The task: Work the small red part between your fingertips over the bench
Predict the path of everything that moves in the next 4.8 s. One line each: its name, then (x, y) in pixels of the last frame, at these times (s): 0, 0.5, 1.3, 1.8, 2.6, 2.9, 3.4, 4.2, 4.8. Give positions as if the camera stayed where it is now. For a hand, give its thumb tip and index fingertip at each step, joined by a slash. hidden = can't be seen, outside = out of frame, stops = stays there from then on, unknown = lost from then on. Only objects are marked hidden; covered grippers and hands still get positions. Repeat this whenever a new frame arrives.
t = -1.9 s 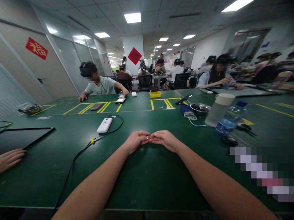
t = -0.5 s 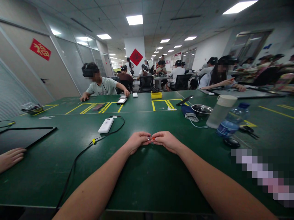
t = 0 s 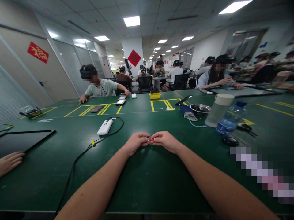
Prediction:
right hand: (153, 140)/(152, 138) (153, 140)/(152, 139) (153, 141)/(152, 139) (153, 140)/(152, 139) (156, 131)/(153, 137) (156, 131)/(153, 137) (154, 136)/(152, 138) (153, 141)/(152, 139) (156, 131)/(153, 137)

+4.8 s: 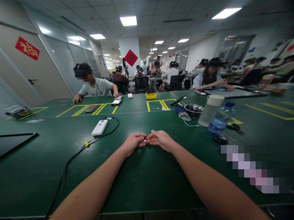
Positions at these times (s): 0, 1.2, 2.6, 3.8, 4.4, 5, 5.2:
left hand: (146, 139)/(147, 136) (146, 139)/(148, 136) (140, 132)/(145, 135) (144, 137)/(148, 136) (147, 141)/(149, 137) stops

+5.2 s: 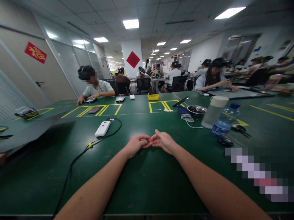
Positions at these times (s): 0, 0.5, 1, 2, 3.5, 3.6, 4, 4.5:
right hand: (156, 130)/(152, 139) (155, 131)/(152, 139) (153, 134)/(151, 139) (151, 137)/(148, 141) (153, 132)/(150, 139) (152, 134)/(150, 139) (151, 141)/(149, 140) (151, 141)/(150, 139)

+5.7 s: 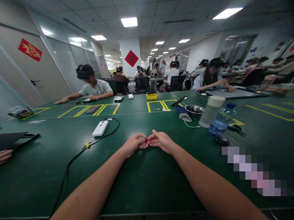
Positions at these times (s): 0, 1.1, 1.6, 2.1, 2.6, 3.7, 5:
right hand: (153, 131)/(149, 138) (150, 134)/(147, 139) (148, 140)/(148, 140) (148, 144)/(147, 140) (149, 144)/(147, 138) (147, 139)/(147, 141) (149, 142)/(147, 137)

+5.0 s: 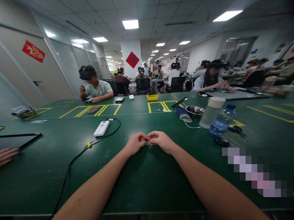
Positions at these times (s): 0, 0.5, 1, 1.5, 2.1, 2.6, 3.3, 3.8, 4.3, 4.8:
small red and silver part: (148, 139) (147, 139) (148, 140) (147, 140) (140, 140) (148, 138) (147, 139) (147, 141) (147, 138) (147, 138)
left hand: (147, 144)/(147, 140) (146, 142)/(146, 139) (146, 143)/(147, 140) (146, 138)/(148, 139) (137, 131)/(141, 131) (140, 131)/(143, 132) (146, 140)/(147, 136) (144, 145)/(146, 142) (146, 140)/(146, 137) (145, 140)/(146, 137)
right hand: (149, 142)/(148, 137) (149, 142)/(147, 137) (149, 141)/(148, 139) (149, 139)/(148, 140) (141, 153)/(138, 151) (149, 138)/(148, 135) (149, 141)/(149, 138) (150, 144)/(146, 140) (149, 139)/(146, 136) (149, 139)/(146, 135)

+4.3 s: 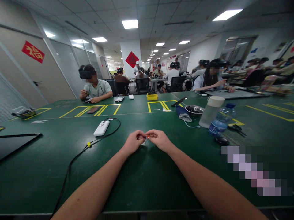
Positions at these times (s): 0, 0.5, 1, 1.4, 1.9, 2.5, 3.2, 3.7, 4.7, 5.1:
left hand: (145, 140)/(146, 137) (145, 140)/(146, 137) (146, 139)/(147, 135) (143, 134)/(147, 136) (142, 132)/(146, 136) (146, 140)/(147, 136) (144, 140)/(147, 137) (146, 139)/(148, 136) (146, 141)/(145, 138) (147, 138)/(145, 137)
right hand: (149, 139)/(146, 135) (148, 138)/(146, 135) (148, 139)/(147, 138) (150, 133)/(148, 136) (152, 130)/(149, 136) (149, 141)/(148, 138) (150, 138)/(148, 134) (149, 139)/(147, 137) (148, 141)/(147, 138) (148, 139)/(149, 136)

